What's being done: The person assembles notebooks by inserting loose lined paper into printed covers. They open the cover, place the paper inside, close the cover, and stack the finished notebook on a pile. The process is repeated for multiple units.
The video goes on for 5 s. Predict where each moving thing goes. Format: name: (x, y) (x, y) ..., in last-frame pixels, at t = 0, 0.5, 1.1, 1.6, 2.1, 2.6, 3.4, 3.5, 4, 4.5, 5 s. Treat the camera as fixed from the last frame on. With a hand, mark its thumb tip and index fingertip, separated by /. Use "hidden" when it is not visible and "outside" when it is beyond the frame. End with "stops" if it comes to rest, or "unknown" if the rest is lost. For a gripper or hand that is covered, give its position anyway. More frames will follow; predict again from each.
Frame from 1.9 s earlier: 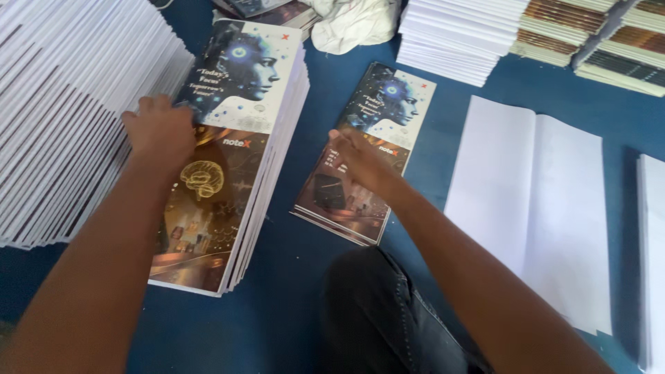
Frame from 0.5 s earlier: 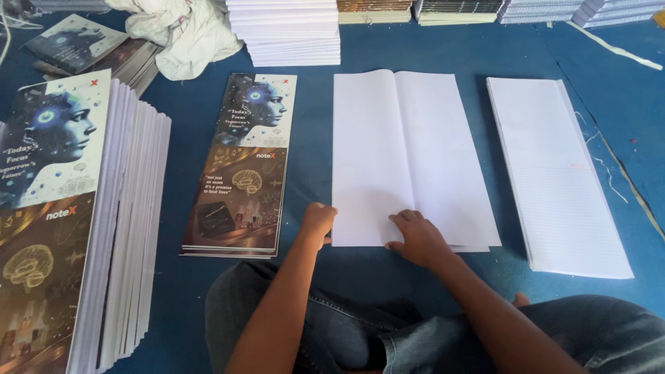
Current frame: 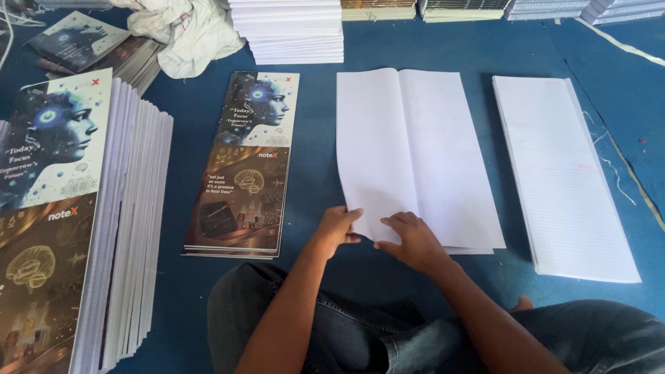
white folded index sheet: (412, 158) (413, 160) (413, 158) (414, 158) (414, 159) (413, 159) (414, 171) (414, 172) (418, 175) (419, 169) (419, 169)
folded bundle of lined paper: (558, 171) (558, 171) (558, 171) (558, 171) (558, 171) (558, 171) (558, 171) (558, 171) (558, 171) (545, 170) (539, 174)
left hand: (362, 208)/(362, 218) (361, 198)/(361, 208) (369, 209)/(367, 208) (366, 204)/(370, 208) (366, 202)/(369, 208) (358, 199)/(351, 215) (357, 220)/(353, 225) (357, 221)/(353, 227) (362, 226)/(347, 228) (349, 210)/(333, 198) (349, 209)/(337, 196)
right hand: (379, 246)/(384, 220) (388, 227)/(391, 228) (378, 237)/(379, 234) (383, 236)/(380, 233) (383, 235)/(380, 234) (394, 222)/(396, 229) (390, 238)/(393, 238) (412, 220)/(411, 221) (558, 208)/(574, 200) (597, 211)/(606, 213) (567, 219)/(600, 226)

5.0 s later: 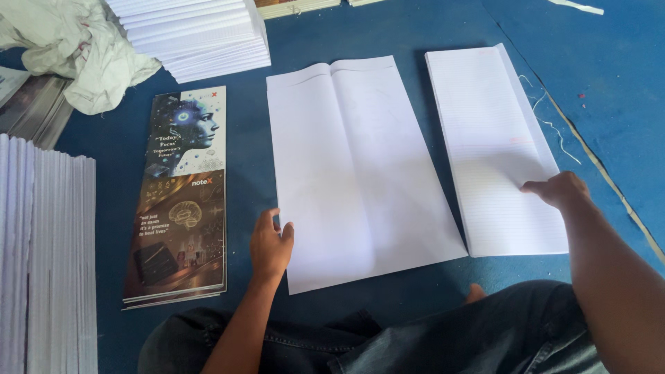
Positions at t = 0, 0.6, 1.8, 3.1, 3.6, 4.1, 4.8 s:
folded bundle of lined paper: (490, 146) (491, 143) (388, 150) (386, 157) (383, 156) (386, 157) (390, 164)
left hand: (291, 225)/(276, 212) (293, 224)/(280, 210) (356, 188)/(377, 189) (363, 200)/(370, 196) (358, 200)/(366, 197) (374, 209)/(373, 207) (387, 220)/(382, 219)
right hand: (520, 191)/(553, 191) (527, 161)/(540, 173) (382, 185)/(390, 192) (419, 158)/(433, 180) (439, 139)/(429, 174) (415, 149)/(430, 158) (420, 158)/(427, 154)

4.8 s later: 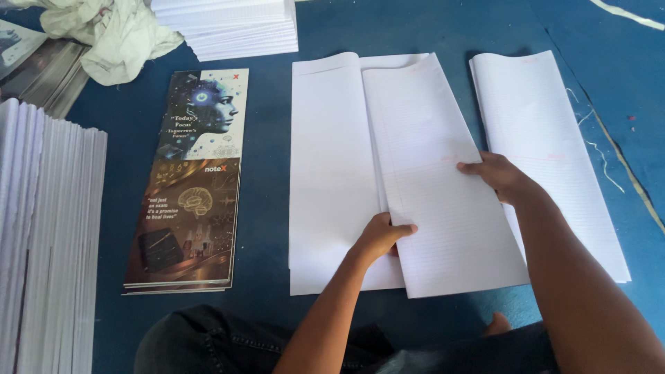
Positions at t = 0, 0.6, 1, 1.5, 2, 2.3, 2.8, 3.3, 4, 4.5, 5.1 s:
white folded index sheet: (341, 169) (341, 169) (352, 176) (356, 178) (356, 180) (357, 176) (369, 173) (402, 168) (429, 166) (425, 167) (423, 159)
folded bundle of lined paper: (434, 171) (437, 163) (435, 165) (438, 164) (436, 166) (436, 163) (436, 160) (446, 159) hidden hidden hidden
left hand: (416, 227)/(409, 225) (324, 217)/(292, 213) (302, 213)/(298, 209) (305, 210)/(299, 212) (312, 260)/(286, 238) (320, 249)/(303, 228) (348, 222)/(355, 218) (409, 206)/(412, 198) (370, 186)/(363, 175) (366, 171)/(371, 155) (363, 162)/(365, 146)
right hand: (458, 165)/(465, 162) (457, 153)/(464, 146) (457, 155)/(465, 148) (460, 155)/(465, 148) (459, 157)/(466, 152) (459, 155)/(470, 147) (458, 152)/(468, 144) (456, 153)/(464, 145) (450, 156)/(450, 157) (444, 162)/(449, 141) (457, 148)/(448, 141)

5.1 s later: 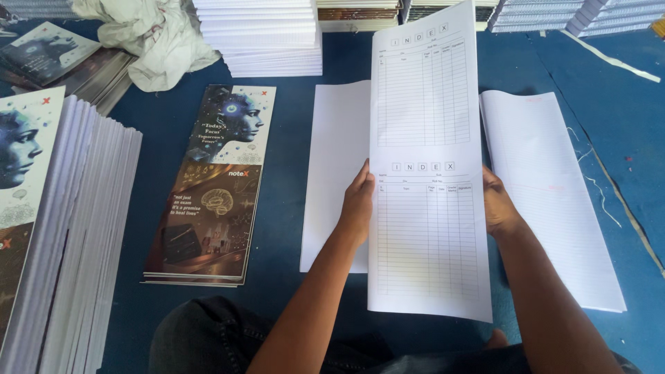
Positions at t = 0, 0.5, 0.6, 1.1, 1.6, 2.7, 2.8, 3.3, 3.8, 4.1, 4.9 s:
white folded index sheet: (427, 171) (428, 170) (428, 170) (427, 168) (422, 168) (410, 195) stops
left hand: (372, 175)/(374, 161) (371, 173)/(374, 159) (371, 172)/(375, 157) (371, 171)/(374, 156) (376, 174)/(385, 180) (374, 189)/(374, 194) (373, 187)/(374, 194) (377, 196)/(374, 200) (375, 198)/(373, 203) (339, 191)/(340, 192) (272, 209)/(238, 192)
right hand: (459, 168)/(451, 162) (458, 170)/(451, 163) (457, 171)/(450, 163) (454, 171)/(449, 162) (446, 178)/(446, 162) (431, 187)/(432, 187) (437, 177)/(432, 181) (432, 188)/(431, 201) (421, 204)/(430, 198) (429, 201)/(438, 193) (427, 207)/(435, 203)

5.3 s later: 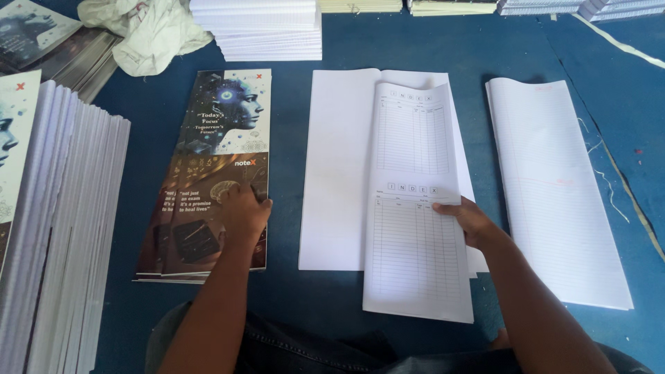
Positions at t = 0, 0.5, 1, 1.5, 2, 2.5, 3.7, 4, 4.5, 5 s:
white folded index sheet: (417, 193) (416, 193) (414, 193) (416, 194) (416, 193) (419, 187) (427, 174) (433, 167) (436, 160) hidden
printed noteX notebook cover: (228, 161) (226, 159) (217, 156) (228, 162) (220, 160) (268, 161) (360, 168) (374, 168) (378, 171) (379, 173)
left hand: (270, 204)/(246, 188) (266, 186)/(263, 173) (246, 178)/(248, 177) (260, 195)/(256, 189) (257, 198)/(245, 166) (300, 205)/(282, 163) (396, 201)/(394, 168) (417, 204)/(415, 194) (343, 192)/(333, 174) (338, 193)/(330, 174)
right hand: (431, 204)/(436, 200) (431, 204)/(436, 199) (430, 205)/(434, 199) (431, 206)/(437, 200) (432, 205)/(438, 198) (436, 196)/(442, 188) (428, 183)/(428, 171) (420, 188)/(419, 177) stops

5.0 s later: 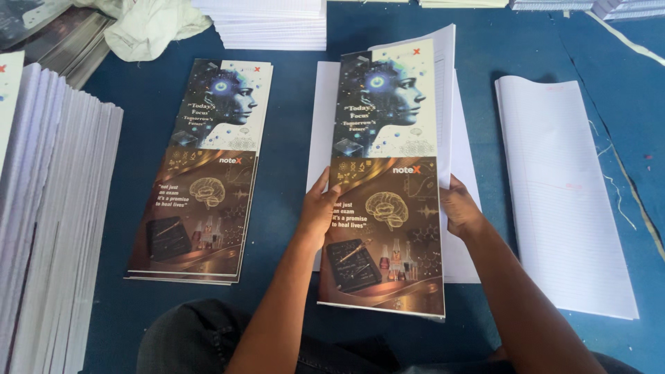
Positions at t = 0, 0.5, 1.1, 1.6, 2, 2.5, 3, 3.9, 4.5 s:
printed noteX notebook cover: (383, 169) (395, 171) (397, 168) (396, 166) (397, 165) (397, 163) (400, 162) (396, 173) (394, 177)
left hand: (339, 188)/(332, 168) (347, 187)/(340, 169) (348, 185)/(342, 167) (347, 185)/(342, 166) (349, 184)/(341, 166) (350, 183)/(340, 165) (355, 183)/(344, 164) (358, 191)/(349, 166) (356, 192)/(349, 169)
right hand: (425, 185)/(422, 173) (429, 184)/(424, 172) (429, 187)/(425, 180) (429, 185)/(423, 180) (428, 187)/(424, 179) (423, 188)/(422, 182) (429, 196)/(426, 184) (430, 195)/(427, 190) (440, 183)/(425, 194)

